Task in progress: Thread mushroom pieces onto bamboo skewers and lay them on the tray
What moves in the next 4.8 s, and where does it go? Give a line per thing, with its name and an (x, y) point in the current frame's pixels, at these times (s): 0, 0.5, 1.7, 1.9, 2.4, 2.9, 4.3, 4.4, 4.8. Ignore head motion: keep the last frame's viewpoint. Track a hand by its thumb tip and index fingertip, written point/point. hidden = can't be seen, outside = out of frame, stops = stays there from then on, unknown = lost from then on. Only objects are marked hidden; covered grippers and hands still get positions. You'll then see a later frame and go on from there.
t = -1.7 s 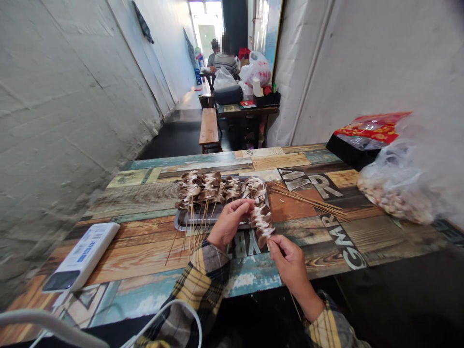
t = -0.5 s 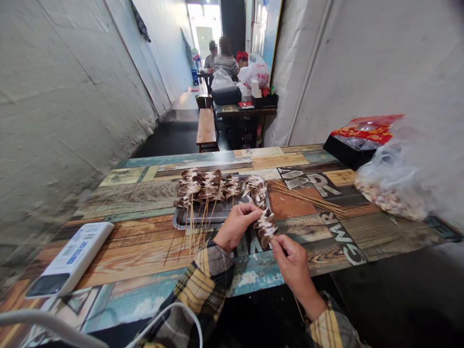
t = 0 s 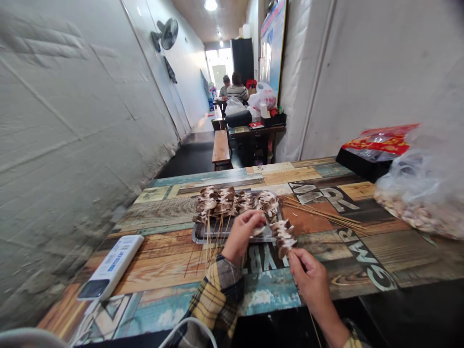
bamboo skewer with mushroom pieces: (288, 249) (299, 244) (282, 252) (282, 252) (284, 251) (285, 250) (293, 246) stops
mushroom slice: hidden (260, 224) (267, 218) (268, 218) (271, 220) (269, 219) hidden hidden hidden
left hand: (262, 216)/(264, 214) (263, 227)/(265, 227) (266, 219)/(265, 219) (267, 220)/(266, 220) (271, 222)/(270, 223) (266, 216)/(271, 220) (255, 214)/(259, 214) (255, 217)/(260, 217) (260, 222)/(261, 227)
right hand: (289, 254)/(286, 260) (301, 249)/(295, 252) (285, 256)/(280, 261) (285, 255)/(280, 261) (286, 254)/(282, 261) (287, 255)/(283, 261) (295, 252)/(291, 256) stops

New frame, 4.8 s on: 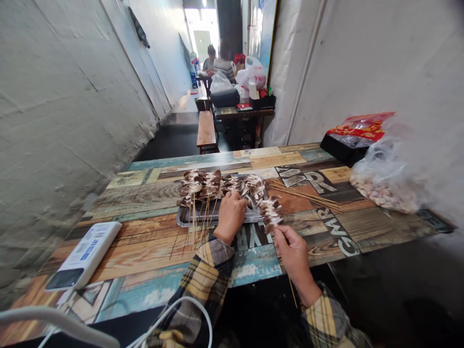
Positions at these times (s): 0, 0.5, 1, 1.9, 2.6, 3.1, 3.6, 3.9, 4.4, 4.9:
bamboo skewer with mushroom pieces: (275, 226) (272, 227) (269, 229) stops
mushroom slice: (244, 199) (246, 199) (248, 194) (254, 201) (252, 200) (255, 202) stops
left hand: (246, 205)/(247, 210) (243, 194)/(242, 195) (248, 197)/(247, 193) (254, 201)/(251, 202) (253, 202)/(249, 201) (255, 202)/(254, 202) (253, 202)/(252, 203) (254, 202)/(253, 203) (254, 203)/(253, 205) (258, 205)/(257, 207)
right hand: (276, 230)/(272, 235) (274, 232)/(269, 236) (271, 234)/(266, 239) (268, 235)/(262, 239) (267, 235)/(263, 240) stops

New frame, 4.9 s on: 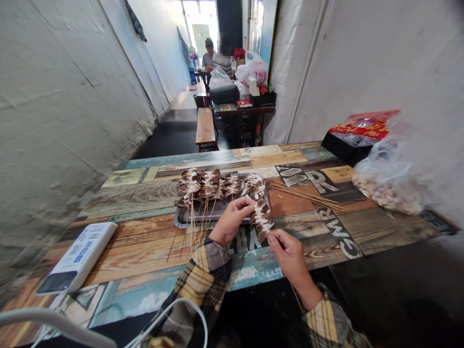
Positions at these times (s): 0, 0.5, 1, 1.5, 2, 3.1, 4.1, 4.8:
bamboo skewer with mushroom pieces: (268, 232) (263, 231) (265, 233) (270, 233) (285, 225) (273, 227) (265, 232) (265, 232)
left hand: (258, 207)/(257, 208) (255, 203)/(255, 210) (256, 205)/(256, 212) (264, 210)/(263, 217) (238, 192)/(242, 193) (251, 203)/(250, 202) (250, 202)/(251, 205) (252, 207)/(250, 209)
right hand: (270, 236)/(266, 243) (265, 236)/(261, 236) (267, 237)/(263, 243) (271, 236)/(270, 249) (284, 230)/(281, 241) (273, 233)/(271, 245) (267, 237)/(265, 247) (266, 237)/(264, 247)

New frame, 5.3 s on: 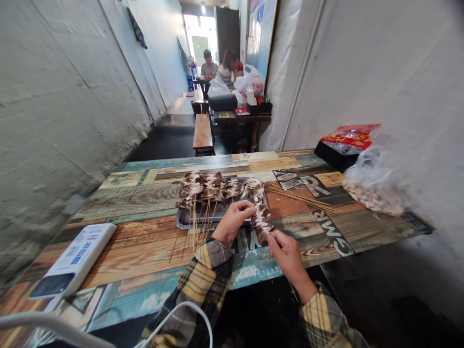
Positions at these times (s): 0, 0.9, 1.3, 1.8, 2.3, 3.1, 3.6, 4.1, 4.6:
bamboo skewer with mushroom pieces: (267, 232) (269, 231) (274, 228) (274, 227) (273, 229) (262, 239) (299, 221) (294, 222) (277, 233)
mushroom slice: hidden hidden hidden (257, 186) (245, 195) (239, 195) hidden hidden hidden
mushroom slice: hidden hidden hidden hidden hidden hidden hidden (260, 188) (252, 201)
left hand: (258, 209)/(256, 213) (253, 199)/(255, 201) (256, 190)/(260, 192) (254, 191)/(256, 192) (251, 198)/(247, 193) (238, 193)/(236, 192) (256, 194)/(257, 196) (257, 190)/(259, 192) (254, 201)/(251, 200)
right hand: (269, 236)/(268, 248) (271, 235)/(269, 246) (276, 232)/(272, 244) (275, 232)/(271, 242) (274, 234)/(272, 247) (265, 242)/(266, 255) (299, 227)/(294, 236) (296, 227)/(289, 234) (280, 237)/(279, 251)

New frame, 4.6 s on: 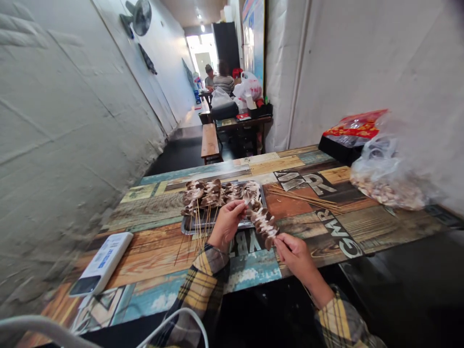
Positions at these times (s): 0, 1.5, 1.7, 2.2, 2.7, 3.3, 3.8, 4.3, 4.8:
bamboo skewer with mushroom pieces: (273, 236) (269, 238) (269, 237) (271, 237) (270, 237) (272, 237) (271, 237) (283, 229) (283, 230)
mushroom slice: (246, 205) (249, 210) (249, 208) (252, 210) (252, 210) (254, 212) (248, 209) hidden hidden
left hand: (248, 205)/(246, 204) (249, 208)/(249, 212) (250, 209)/(250, 213) (251, 211)/(251, 215) (254, 213)/(252, 219) (255, 213)/(255, 219) (247, 208)/(248, 211) (237, 206)/(237, 201) (246, 206)/(245, 209)
right hand: (275, 240)/(276, 254) (271, 241)/(271, 252) (271, 241)/(272, 253) (272, 241)/(273, 252) (271, 242)/(272, 253) (273, 241)/(275, 254) (272, 242)/(274, 254) (284, 236)/(283, 247) (284, 235)/(282, 247)

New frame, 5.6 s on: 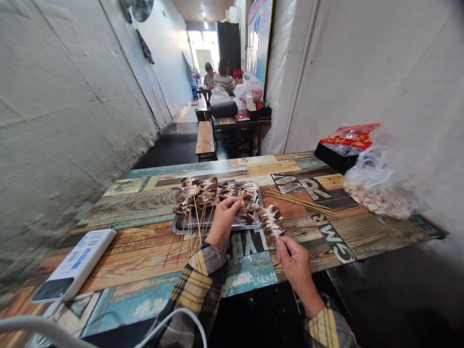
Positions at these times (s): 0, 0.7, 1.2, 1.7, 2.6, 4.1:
bamboo skewer with mushroom pieces: (276, 235) (270, 239) (269, 239) (269, 238) (269, 239) (261, 237)
mushroom slice: (245, 200) (250, 207) (254, 209) (254, 208) (256, 211) (249, 211)
left hand: (243, 201)/(244, 202) (247, 207)/(249, 208) (253, 208)/(255, 212) (253, 208)/(254, 210) (257, 213)/(254, 219) (250, 209)/(252, 216)
right hand: (278, 241)/(275, 251) (272, 243)/(272, 256) (271, 244)/(269, 254) (270, 243)/(268, 252) (270, 244)/(269, 254) (266, 241)/(262, 248)

